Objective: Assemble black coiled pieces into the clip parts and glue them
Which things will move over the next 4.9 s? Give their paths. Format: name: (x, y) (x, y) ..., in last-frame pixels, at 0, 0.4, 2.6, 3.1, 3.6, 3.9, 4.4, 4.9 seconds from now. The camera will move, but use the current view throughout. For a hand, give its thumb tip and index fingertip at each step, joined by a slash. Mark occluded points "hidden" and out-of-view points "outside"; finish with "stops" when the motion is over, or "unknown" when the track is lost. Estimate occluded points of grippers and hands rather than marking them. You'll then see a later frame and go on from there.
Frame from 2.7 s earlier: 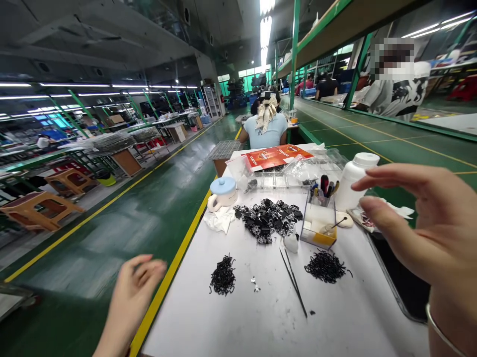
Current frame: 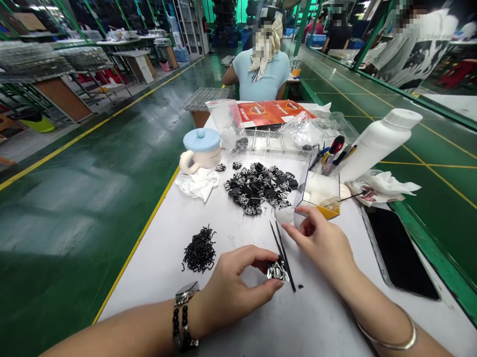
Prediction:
black and silver clip part: (277, 271) (276, 266) (279, 270) (280, 270) (288, 292) (300, 341) (299, 350) (278, 291)
small translucent glue bottle: (285, 214) (301, 219) (339, 268) (339, 269) (289, 213) (286, 215) stops
left hand: (276, 281)/(277, 258) (270, 279)/(276, 256) (274, 281)/(277, 261) (274, 281)/(277, 261) (282, 308)/(287, 284) (288, 353)/(305, 336) (285, 354)/(304, 350) (270, 305)/(279, 283)
right hand: (287, 225)/(296, 213) (297, 222)/(309, 226) (337, 271)/(336, 277) (339, 269)/(341, 284) (292, 220)/(303, 213) (282, 240)/(282, 239) (242, 264)/(243, 267) (276, 248)/(275, 255)

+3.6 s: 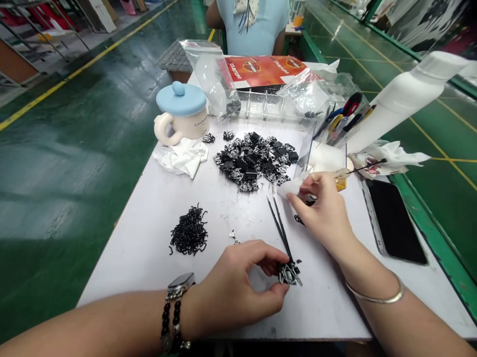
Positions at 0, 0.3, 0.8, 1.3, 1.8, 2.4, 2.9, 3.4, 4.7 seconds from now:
black and silver clip part: (289, 273) (302, 322) (303, 333) (282, 278) (282, 266) (282, 265) (282, 265) (274, 253) (275, 250)
tiny silver piece: (234, 237) (234, 237) (232, 246) hidden hidden hidden hidden hidden (284, 253)
left hand: (282, 290)/(288, 265) (290, 334)/(308, 317) (287, 337)/(308, 333) (273, 293)/(284, 270) (274, 287)/(278, 260) unknown
right hand: (291, 196)/(305, 188) (282, 218)/(283, 218) (237, 246)/(237, 248) (277, 228)/(275, 235) (289, 236)/(289, 247) (284, 235)/(279, 234) (292, 235)/(289, 231) (285, 253)/(283, 245) (288, 246)/(287, 249)

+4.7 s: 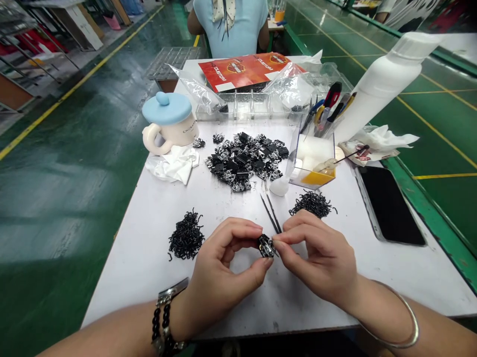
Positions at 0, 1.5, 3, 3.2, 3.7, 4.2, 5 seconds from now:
left hand: (267, 260)/(265, 238) (266, 265)/(273, 243) (272, 260)/(270, 237) (273, 261)/(270, 238) (270, 259)/(269, 235) (273, 264)/(272, 239) (274, 263)/(277, 240)
right hand: (279, 241)/(277, 244) (287, 255)/(280, 258) (277, 246)/(279, 248) (278, 244)/(279, 249) (284, 248)/(280, 252) (278, 244)/(275, 248) (279, 244)/(278, 247)

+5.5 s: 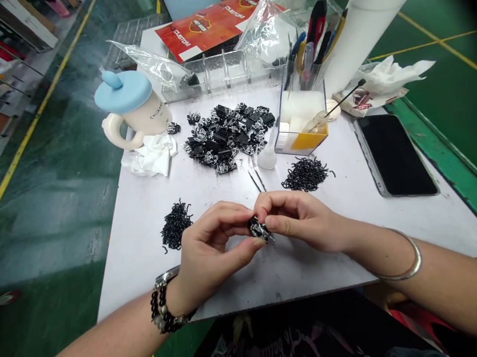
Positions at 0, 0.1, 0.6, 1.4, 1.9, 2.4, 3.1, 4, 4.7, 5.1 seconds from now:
left hand: (262, 242)/(260, 220) (263, 242)/(260, 219) (263, 243)/(261, 218) (263, 242)/(262, 219) (264, 242)/(263, 220) (259, 238)/(258, 216) (258, 236)/(253, 211) (263, 246)/(256, 220) (265, 245)/(261, 220) (262, 244)/(260, 219)

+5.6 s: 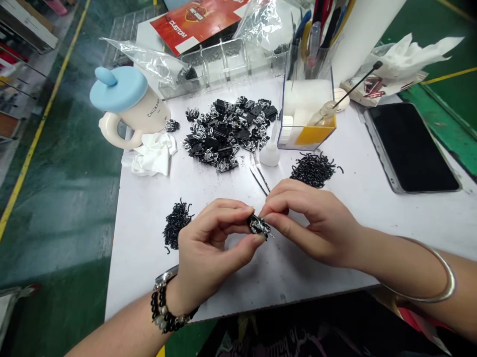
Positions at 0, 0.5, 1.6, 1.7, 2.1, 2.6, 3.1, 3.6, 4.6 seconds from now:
black and silver clip part: (259, 226) (260, 227) (266, 234) (267, 233) (263, 231) (261, 228) (260, 228) (265, 233) (266, 234)
tiny silver piece: (268, 231) (268, 229) (277, 236) (277, 235) (270, 232) (268, 230) (267, 230) (272, 235) (275, 239)
left hand: (260, 239)/(259, 214) (262, 239)/(262, 216) (263, 246)/(266, 222) (264, 246)/(265, 223) (260, 241)/(261, 219) (262, 241)/(260, 219) (261, 240)/(260, 219) (268, 248)/(268, 223) (270, 248)/(267, 222)
right hand: (267, 219)/(267, 223) (272, 218)/(268, 221) (282, 229)/(275, 230) (282, 229)/(276, 230) (281, 227)/(277, 234) (277, 227)/(280, 236) (274, 229)/(278, 237) (276, 229)/(275, 235) (281, 229)/(287, 243)

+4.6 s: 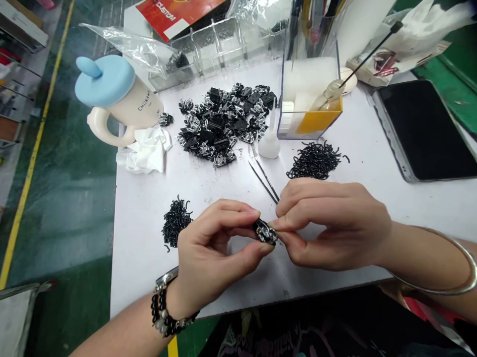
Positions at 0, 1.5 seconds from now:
black and silver clip part: (265, 232) (266, 244)
left hand: (270, 247)/(266, 219) (277, 260)/(269, 227)
right hand: (282, 227)/(288, 241) (292, 256)/(277, 247)

